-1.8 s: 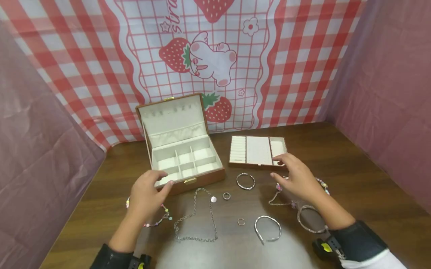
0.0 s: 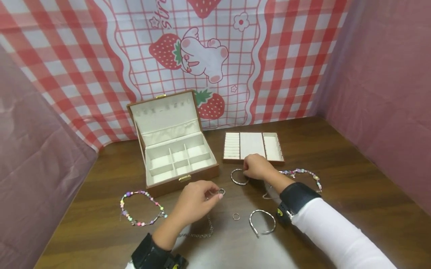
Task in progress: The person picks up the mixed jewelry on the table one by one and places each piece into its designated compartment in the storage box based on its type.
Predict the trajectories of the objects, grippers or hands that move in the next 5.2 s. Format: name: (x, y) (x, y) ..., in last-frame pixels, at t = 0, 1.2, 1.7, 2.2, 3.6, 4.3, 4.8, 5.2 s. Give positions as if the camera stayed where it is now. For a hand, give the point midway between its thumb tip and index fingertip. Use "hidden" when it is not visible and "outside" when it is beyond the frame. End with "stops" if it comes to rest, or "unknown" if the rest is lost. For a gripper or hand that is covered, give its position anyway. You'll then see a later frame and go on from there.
closed silver bangle: (240, 177) (240, 171) (238, 164) (235, 165) (214, 167) (209, 160) (211, 154) (215, 150)
left hand: (224, 192) (221, 192) (220, 188) (218, 186) (212, 170) (207, 165) (180, 164) (158, 166)
right hand: (250, 172) (252, 165) (248, 158) (245, 157) (226, 164) (222, 160) (224, 154) (227, 150)

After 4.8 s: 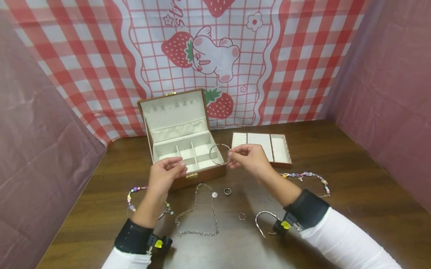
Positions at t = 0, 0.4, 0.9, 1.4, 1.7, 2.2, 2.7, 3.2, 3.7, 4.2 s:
closed silver bangle: (220, 154) (224, 150) (221, 144) (213, 142) (208, 142) (204, 141) (202, 141) (203, 146) stops
left hand: (189, 162) (166, 163) (158, 165) stops
right hand: (232, 154) (236, 150) (232, 143) (224, 142) (219, 141) (214, 139) stops

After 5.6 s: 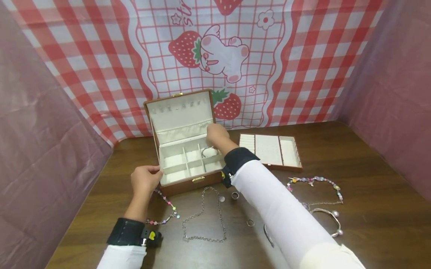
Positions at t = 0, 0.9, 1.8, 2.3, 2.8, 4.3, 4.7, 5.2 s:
pastel bead and chain necklace with pendant: (314, 190) (314, 190) (314, 190) (314, 190) (314, 190) (315, 194) (317, 191) (311, 176)
left hand: (166, 168) (166, 170) (166, 172) (181, 176) (206, 185) (223, 193) (225, 194) (229, 194)
right hand: (216, 141) (234, 144) (261, 157) (271, 171) (283, 174) (319, 178) (317, 169) (309, 152)

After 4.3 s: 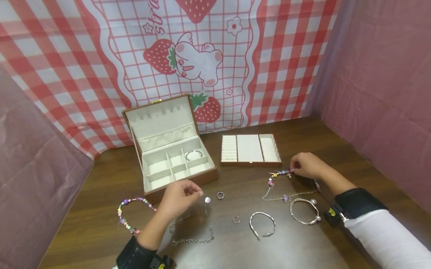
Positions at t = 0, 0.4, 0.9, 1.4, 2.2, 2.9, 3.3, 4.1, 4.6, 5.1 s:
pastel bead and chain necklace with pendant: (290, 184) (289, 180) (280, 166) (274, 162) (242, 152) (243, 149) (243, 161) (220, 182) (224, 173) (227, 173)
left hand: (205, 193) (208, 193) (211, 193) (219, 191) (238, 174) (225, 168) (213, 157) (228, 145) (224, 140) (220, 141)
right hand: (296, 170) (292, 162) (282, 146) (272, 135) (242, 119) (255, 117) (266, 143) (236, 147) (224, 143) (222, 140)

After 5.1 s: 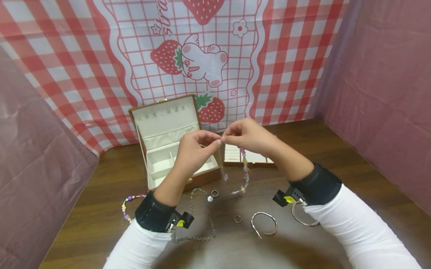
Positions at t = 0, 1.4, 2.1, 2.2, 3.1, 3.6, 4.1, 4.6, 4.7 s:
pastel bead and chain necklace with pendant: (236, 169) (203, 142) (199, 148) (196, 148) (187, 152) (189, 143) (187, 135) (182, 135) (181, 135)
left hand: (225, 141) (188, 146) (182, 125) (181, 122) (185, 108) (178, 109) (167, 135) (174, 117) (175, 115)
right hand: (227, 140) (194, 110) (197, 123) (196, 128) (186, 115) (181, 106) (176, 99) stops

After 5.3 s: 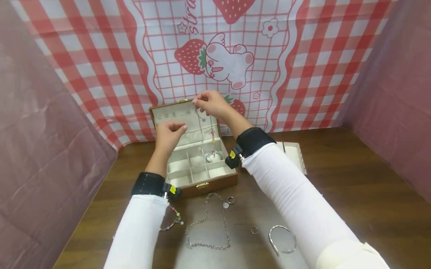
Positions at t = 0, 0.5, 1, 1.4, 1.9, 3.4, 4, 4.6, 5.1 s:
pastel bead and chain necklace with pendant: (208, 135) (200, 131) (206, 131) (199, 132) (201, 132) (198, 134) (200, 136) stops
left hand: (190, 126) (167, 162) (169, 169) (169, 170) (172, 171) (187, 108) (188, 112) (190, 114) (192, 116)
right hand: (198, 103) (194, 99) (193, 96) (191, 96) (191, 98) (202, 106) (201, 110) (201, 114) (203, 119)

